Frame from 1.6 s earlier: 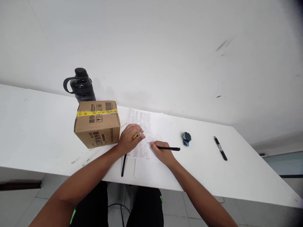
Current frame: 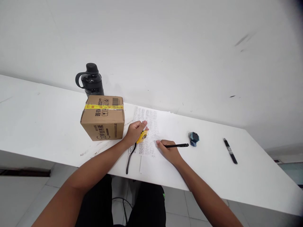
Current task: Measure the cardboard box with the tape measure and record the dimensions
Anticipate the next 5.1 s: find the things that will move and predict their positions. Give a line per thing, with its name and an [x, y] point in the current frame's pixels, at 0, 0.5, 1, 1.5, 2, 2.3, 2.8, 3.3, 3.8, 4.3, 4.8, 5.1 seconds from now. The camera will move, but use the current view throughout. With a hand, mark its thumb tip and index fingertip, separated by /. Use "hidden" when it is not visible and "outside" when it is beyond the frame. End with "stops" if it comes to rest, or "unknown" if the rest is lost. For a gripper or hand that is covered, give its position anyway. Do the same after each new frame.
cardboard box with yellow tape: [103, 117] [103, 117] [103, 117] [103, 117] [103, 117] [103, 117] [103, 117] [103, 117] [105, 117] [107, 118] [111, 121] [110, 120]
yellow tape measure: [142, 136] [143, 135] [143, 136] [143, 136] [143, 136] [143, 136] [137, 140] [135, 155] hidden hidden hidden hidden
slim black pen: [174, 146] [175, 144] [174, 144] [178, 144] [168, 141] [156, 133] [152, 142] stops
left hand: [146, 122]/[144, 130] [146, 122]/[144, 130] [146, 121]/[145, 129] [147, 122]/[146, 128] [148, 124]/[146, 131] [148, 125]/[146, 131] [143, 143]/[138, 134] [129, 163]/[130, 151] [100, 117]/[95, 108] [103, 119]/[97, 109] [98, 116]/[102, 111] [97, 117]/[102, 112]
right hand: [157, 141]/[162, 151] [158, 140]/[163, 150] [158, 140]/[166, 150] [161, 138]/[161, 146] [167, 136]/[170, 129] [162, 134]/[164, 126] [158, 134]/[156, 125] [137, 145]/[135, 145] [129, 147]/[128, 141] unknown

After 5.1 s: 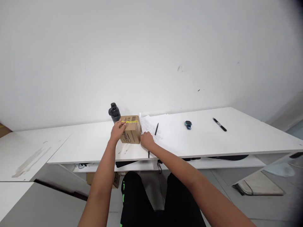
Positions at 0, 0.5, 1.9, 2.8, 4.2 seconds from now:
cardboard box with yellow tape: [130, 129] [131, 129] [131, 129] [130, 129] [122, 129]
left hand: [125, 124]/[126, 123] [125, 124]/[126, 122] [125, 124]/[126, 122] [125, 125]/[125, 122] [120, 125]/[118, 129]

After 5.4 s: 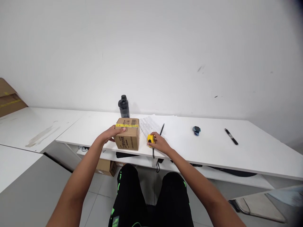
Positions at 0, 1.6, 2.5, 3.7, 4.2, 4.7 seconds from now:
yellow tape measure: [151, 139] [116, 123] [143, 124] [117, 121] [120, 118] [119, 117]
right hand: [149, 143]/[150, 136] [115, 125]/[112, 115] [140, 129]/[139, 117] [114, 123]/[117, 115] [119, 120]/[120, 114] [119, 120]/[119, 112]

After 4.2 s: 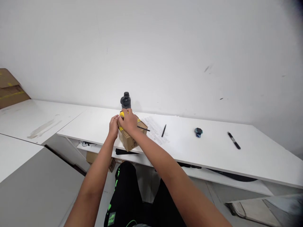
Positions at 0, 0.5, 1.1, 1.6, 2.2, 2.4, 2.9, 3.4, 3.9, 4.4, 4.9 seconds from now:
yellow tape measure: [122, 115] [122, 114] [122, 116] [127, 126] [128, 130] [130, 131] hidden hidden hidden [120, 119] [137, 136]
left hand: [118, 119]/[120, 117] [119, 119]/[122, 120] [119, 121]/[122, 122] [119, 121]/[121, 121] [117, 121]/[119, 121] [116, 122]/[119, 123] [114, 122]/[118, 123] [119, 118]/[120, 120] stops
right hand: [121, 117]/[122, 111] [121, 117]/[122, 109] [121, 118]/[122, 114] [126, 129]/[127, 123] [126, 133]/[128, 125] [127, 133]/[128, 125] [122, 136]/[121, 129] [128, 130]/[128, 122] [126, 128]/[125, 122] [119, 120]/[120, 115] [135, 137]/[135, 130]

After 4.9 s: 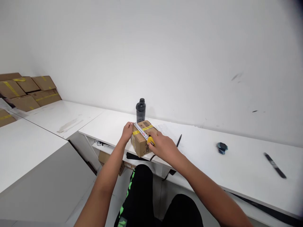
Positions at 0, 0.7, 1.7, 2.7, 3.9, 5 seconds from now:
cardboard box with yellow tape: [143, 139] [141, 138] [143, 142] [146, 139] [145, 137] [144, 128]
yellow tape measure: [151, 141] [149, 139] [144, 127] [168, 132] [158, 133] [183, 145]
white paper sheets with handwriting: [178, 143] [178, 143] [178, 143] [178, 143] [178, 143] [186, 148]
left hand: [133, 123]/[135, 125] [132, 124]/[133, 125] [137, 136]/[130, 132] [137, 132]/[135, 128] [137, 129]/[135, 125] [186, 144]/[182, 144]
right hand: [149, 142]/[149, 135] [148, 140]/[148, 129] [142, 125]/[146, 118] [168, 137]/[165, 126] [154, 137]/[159, 122] [193, 157]/[192, 156]

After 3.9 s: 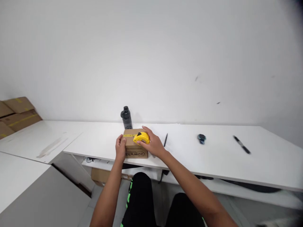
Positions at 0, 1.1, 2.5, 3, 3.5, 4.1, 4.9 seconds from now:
cardboard box with yellow tape: [135, 144] [134, 135] stops
yellow tape measure: [142, 138] [169, 144] [168, 135] stops
slim black pen: [166, 140] [166, 140] [184, 139] stops
white paper sheets with handwriting: [163, 142] [173, 145] [168, 140] stops
left hand: [124, 138]/[122, 134] [171, 144]/[169, 144] [170, 134]/[167, 131] stops
right hand: [139, 142]/[142, 127] [180, 154]/[180, 153] [172, 138]/[177, 143] [172, 138]/[177, 144] [174, 137]/[178, 143] stops

